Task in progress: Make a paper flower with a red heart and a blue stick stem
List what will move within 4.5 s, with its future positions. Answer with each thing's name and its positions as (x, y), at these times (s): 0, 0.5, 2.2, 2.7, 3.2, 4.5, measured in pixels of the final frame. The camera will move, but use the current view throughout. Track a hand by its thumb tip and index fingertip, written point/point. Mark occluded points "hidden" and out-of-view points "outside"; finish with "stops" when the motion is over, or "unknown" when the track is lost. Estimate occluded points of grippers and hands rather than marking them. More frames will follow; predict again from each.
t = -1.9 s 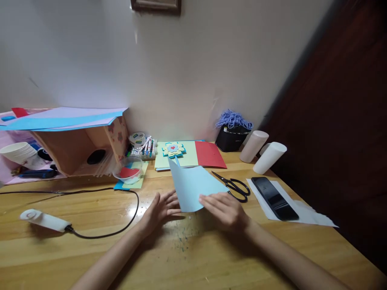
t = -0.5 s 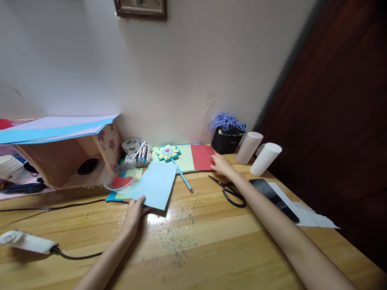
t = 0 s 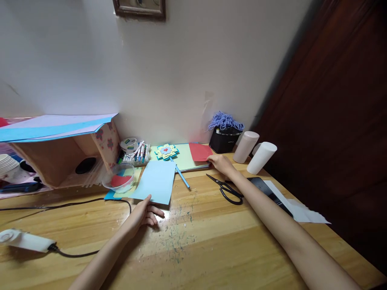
light blue paper sheet: (155, 182) (155, 181) (195, 161) stops
red paper sheet: (201, 152) (196, 144) hidden (180, 218) (180, 210) (179, 225)
right hand: (210, 161)/(206, 161) (208, 140)/(205, 140) unknown

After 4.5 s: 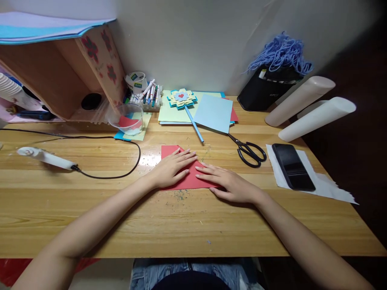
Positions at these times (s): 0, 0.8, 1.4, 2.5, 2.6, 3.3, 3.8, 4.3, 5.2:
red paper sheet: (189, 173) (189, 172) (193, 172) (210, 162) (214, 163) (186, 157) (188, 167) (191, 169) (194, 176)
left hand: (189, 171)/(200, 158) (189, 171)/(199, 158) (190, 171)/(199, 157) (221, 121)/(215, 130) (215, 116)/(211, 126) (161, 150)/(160, 150) (159, 155)/(160, 156) (159, 161)/(159, 163) (164, 176)/(166, 181)
right hand: (214, 188)/(197, 176) (217, 188)/(197, 176) (228, 188)/(217, 179) (232, 157)/(230, 163) (238, 152)/(233, 159) (198, 135)/(198, 128) (180, 150)/(181, 153) (182, 152)/(185, 154) (182, 158)/(179, 165)

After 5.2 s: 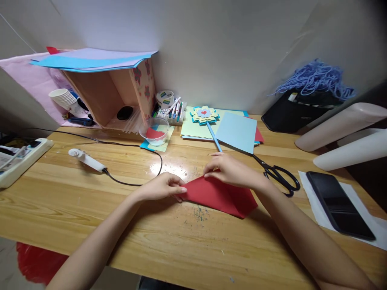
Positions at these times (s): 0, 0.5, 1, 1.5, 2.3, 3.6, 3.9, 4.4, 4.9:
red paper sheet: (219, 196) (191, 149) (199, 151) (194, 149) (192, 147) (193, 152) (199, 164) (198, 147) (200, 149)
left hand: (188, 191)/(188, 196) (174, 163)/(175, 168) (179, 169)/(182, 171) (177, 165)/(179, 169) (177, 164)/(179, 165) (184, 173)/(184, 164) (184, 183)/(184, 176) (185, 172)/(184, 175) (184, 174)/(184, 171)
right hand: (206, 175)/(202, 182) (215, 144)/(213, 144) (187, 169)/(190, 187) (215, 139)/(217, 157) (201, 151)/(204, 166) (203, 159)/(206, 169) (219, 170)/(229, 177) (208, 155)/(208, 158) (199, 163)/(200, 172)

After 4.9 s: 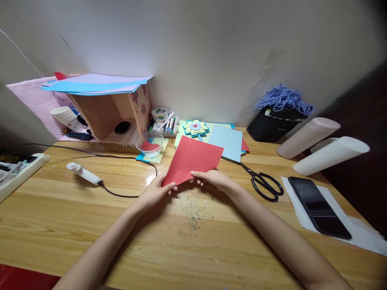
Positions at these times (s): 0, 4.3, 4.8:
red paper sheet: (192, 160) (193, 188) (193, 188)

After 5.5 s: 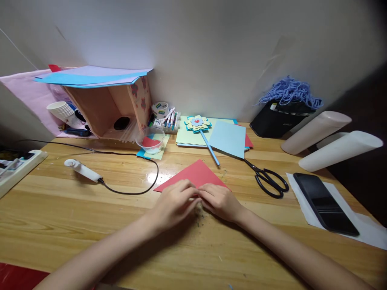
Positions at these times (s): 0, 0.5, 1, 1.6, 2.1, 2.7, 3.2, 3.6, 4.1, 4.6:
red paper sheet: (195, 176) (195, 173) (198, 171) (211, 177) (208, 181) (216, 144) (221, 159) (218, 157) (225, 161) (204, 133)
black scissors: (267, 179) (267, 179) (267, 179) (267, 179) (267, 179) (266, 173) (272, 181) (279, 180) (284, 178) (263, 185)
left hand: (199, 203)/(201, 202) (193, 186)/(194, 188) (191, 183)/(189, 186) (171, 188)/(170, 192) (214, 189)/(215, 190) (227, 153)/(228, 157) (247, 170)/(245, 173) (236, 167)/(235, 170) (242, 177)/(237, 178) (225, 152)/(223, 156)
right hand: (202, 197)/(197, 196) (203, 187)/(198, 186) (212, 184)/(208, 185) (233, 194)/(226, 193) (238, 206)/(235, 204) (259, 175)/(262, 177) (250, 177)/(248, 177) (260, 173)/(265, 176) (261, 174)/(269, 175) (285, 189)/(249, 192)

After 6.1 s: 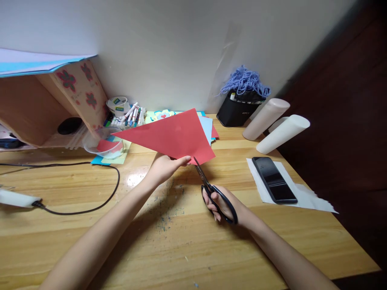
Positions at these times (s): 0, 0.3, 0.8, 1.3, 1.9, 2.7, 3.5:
red paper sheet: (175, 136) (177, 138) (180, 141) (184, 146) (184, 145) (186, 148) (191, 153)
left hand: (190, 158)/(188, 160) (190, 157)/(187, 158) (193, 161)/(189, 161) (197, 166)/(194, 164) (195, 159)/(193, 162) (197, 163)/(194, 166) (203, 169)/(198, 175)
right hand: (212, 194)/(208, 203) (207, 192)/(208, 203) (210, 192)/(207, 202) (211, 191)/(203, 201) (206, 191)/(204, 199) (206, 186)/(201, 199) (211, 186)/(201, 198)

